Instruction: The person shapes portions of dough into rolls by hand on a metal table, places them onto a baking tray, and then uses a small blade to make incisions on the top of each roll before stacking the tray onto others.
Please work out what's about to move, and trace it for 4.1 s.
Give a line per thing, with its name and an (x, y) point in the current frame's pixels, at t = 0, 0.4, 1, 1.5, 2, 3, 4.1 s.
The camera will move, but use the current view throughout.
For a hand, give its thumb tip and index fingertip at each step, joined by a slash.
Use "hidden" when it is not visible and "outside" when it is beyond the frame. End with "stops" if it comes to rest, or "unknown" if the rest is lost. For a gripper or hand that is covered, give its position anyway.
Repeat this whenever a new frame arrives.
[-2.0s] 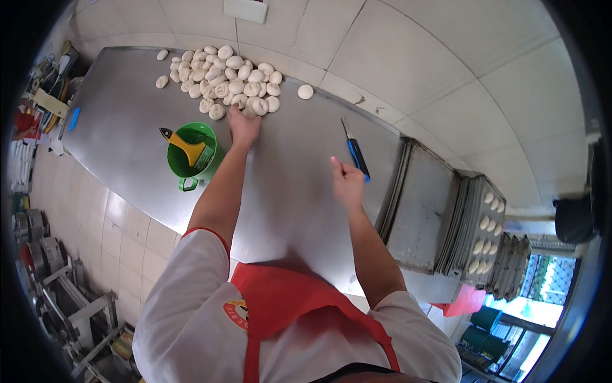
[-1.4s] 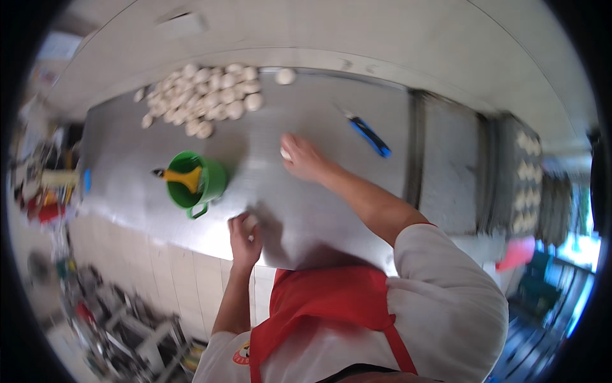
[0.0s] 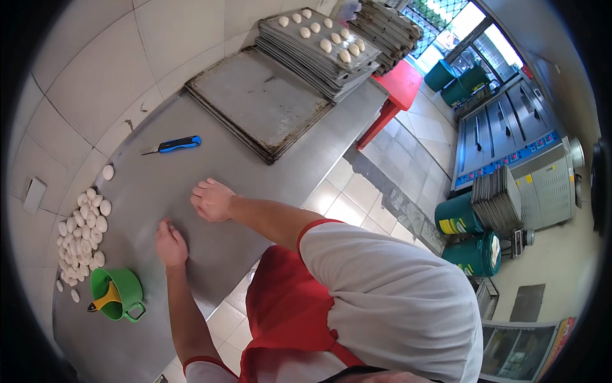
white dough piece: hidden hidden hidden hidden (193, 240) (189, 229) (183, 153)
left hand: (176, 233)/(171, 221) (176, 238)/(168, 224) (185, 243)/(177, 231) (193, 246)/(181, 232) (188, 239)/(179, 227) (182, 226)/(175, 216) (179, 147)/(178, 146)
right hand: (203, 213)/(204, 207) (202, 216)/(202, 211) (215, 223)/(215, 220) (225, 226)/(212, 217) (213, 217)/(204, 209) (201, 210)/(195, 202) (200, 61)/(211, 50)

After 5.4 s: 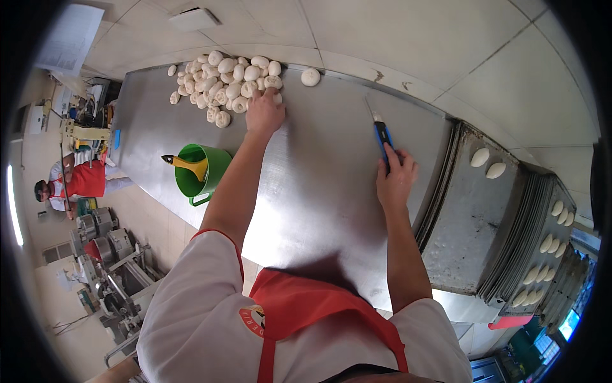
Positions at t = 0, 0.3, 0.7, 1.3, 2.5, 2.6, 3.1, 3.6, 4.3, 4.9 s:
white dough piece: (310, 78) (310, 78) (332, 207) hidden hidden hidden hidden (331, 224) (514, 180) (514, 180)
white dough piece: (274, 99) (298, 143) (247, 226) hidden hidden hidden hidden (292, 201) (461, 196) (468, 196)
left hand: (278, 105)/(274, 93) (302, 151)/(293, 133) (252, 231)/(250, 217) (258, 220)/(265, 210) (294, 213)/(300, 195) (298, 210)/(305, 191) (309, 188)/(315, 168) (287, 205)/(294, 190) (466, 194)/(464, 185) (381, 187)/(385, 171)
right hand: (380, 163)/(386, 146) (319, 88)/(334, 83) (335, 208)/(337, 195) (320, 241)/(325, 238) (336, 234)/(338, 220) (336, 236)/(340, 222) (332, 206)/(336, 196) (335, 230)/(340, 211) (467, 204)/(478, 196) (490, 157)/(499, 159)

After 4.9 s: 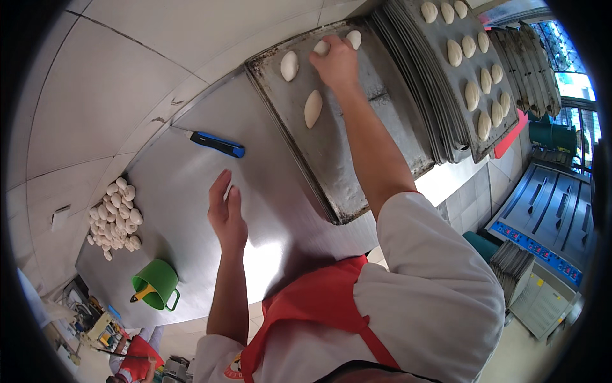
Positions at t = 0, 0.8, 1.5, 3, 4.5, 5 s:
white dough piece: hidden (137, 215) (198, 236) hidden hidden hidden
left hand: (231, 190)/(226, 174) (145, 216)/(131, 221) (185, 262)/(177, 236) (219, 246)/(217, 231) (223, 220)/(215, 204) (226, 215)/(217, 198)
right hand: (311, 51)/(324, 41) (360, 74)/(370, 62) (215, 252)/(212, 232) (253, 235)/(251, 228) (245, 216)/(239, 207) (239, 213)/(234, 204)

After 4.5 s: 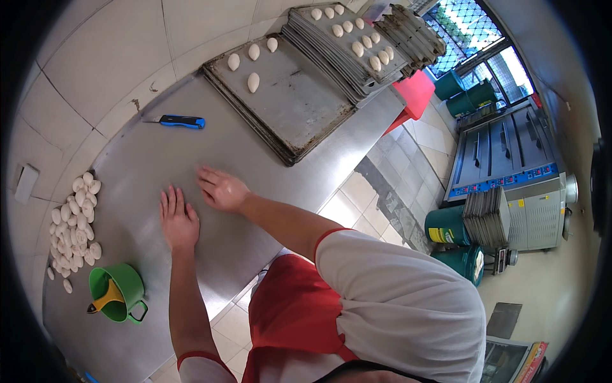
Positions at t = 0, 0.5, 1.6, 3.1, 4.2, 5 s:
left hand: (187, 206)/(178, 189) (189, 198)/(180, 182) (270, 65)/(263, 63) (197, 246)/(189, 242) (181, 264)/(177, 253) (172, 220)/(169, 208)
right hand: (208, 193)/(201, 181) (202, 191)/(196, 181) (281, 64)/(290, 54) (197, 226)/(187, 211) (242, 216)/(239, 209) (203, 205)/(202, 196)

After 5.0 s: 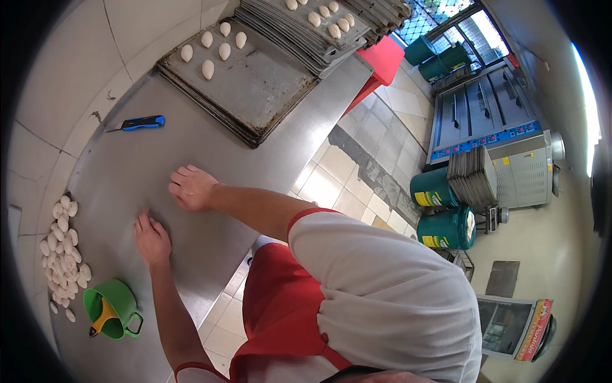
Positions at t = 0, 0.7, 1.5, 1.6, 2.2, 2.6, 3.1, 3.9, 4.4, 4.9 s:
white dough piece: hidden hidden hidden hidden (190, 195) (245, 35) (260, 54) (250, 67) stops
white dough piece: hidden hidden (178, 219) (181, 223) (169, 210) (178, 166) (229, 82) stops
left hand: (151, 221)/(147, 210) (174, 234)/(163, 222) (171, 213)/(159, 199) (173, 216)/(162, 202) (171, 215)/(162, 199) (177, 160)/(173, 154) (230, 82)/(224, 75) (83, 228)/(71, 229) (127, 210)/(118, 209) (188, 237)/(178, 235)
right hand: (179, 201)/(176, 192) (207, 219)/(205, 211) (196, 208)/(184, 201) (202, 212)/(189, 204) (192, 198)/(179, 188) (226, 60)/(235, 44) (249, 68)/(259, 54) (271, 85)/(269, 81) (171, 193)/(162, 178) (202, 224)/(197, 217)

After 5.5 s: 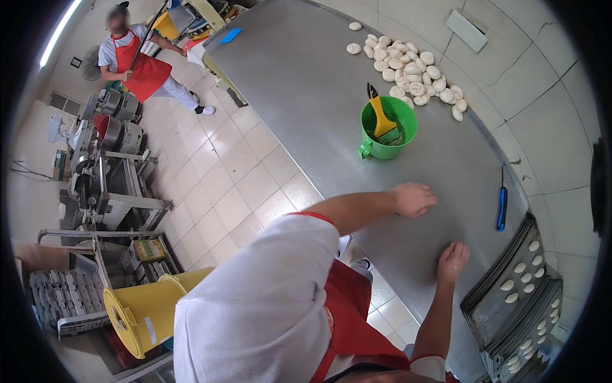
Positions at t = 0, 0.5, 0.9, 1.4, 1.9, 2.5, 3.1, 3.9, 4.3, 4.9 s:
white dough piece: hidden hidden hidden hidden hidden (442, 238) (532, 314) (517, 304) stops
white dough piece: hidden hidden hidden hidden hidden (434, 212) (491, 275) (483, 299) (489, 304) (489, 304)
white dough piece: hidden hidden hidden hidden hidden hidden hidden hidden (416, 108) (441, 164)
left hand: (419, 215)/(424, 209) (428, 214)/(433, 208) (434, 219)/(444, 211) (435, 217)/(448, 205) (439, 211)/(452, 201) (437, 217)/(448, 208) (496, 278)/(498, 268) (477, 244)/(474, 235) (432, 135)/(428, 119) (436, 152)/(440, 150)
right hand: (447, 249)/(449, 248) (446, 245)/(450, 247) (446, 243)/(449, 245) (440, 244)/(448, 239) (444, 235)/(455, 228) (439, 237)/(449, 230) (524, 310)/(527, 316) (479, 299)/(490, 301) (483, 302)/(492, 306) (460, 222)/(466, 213)

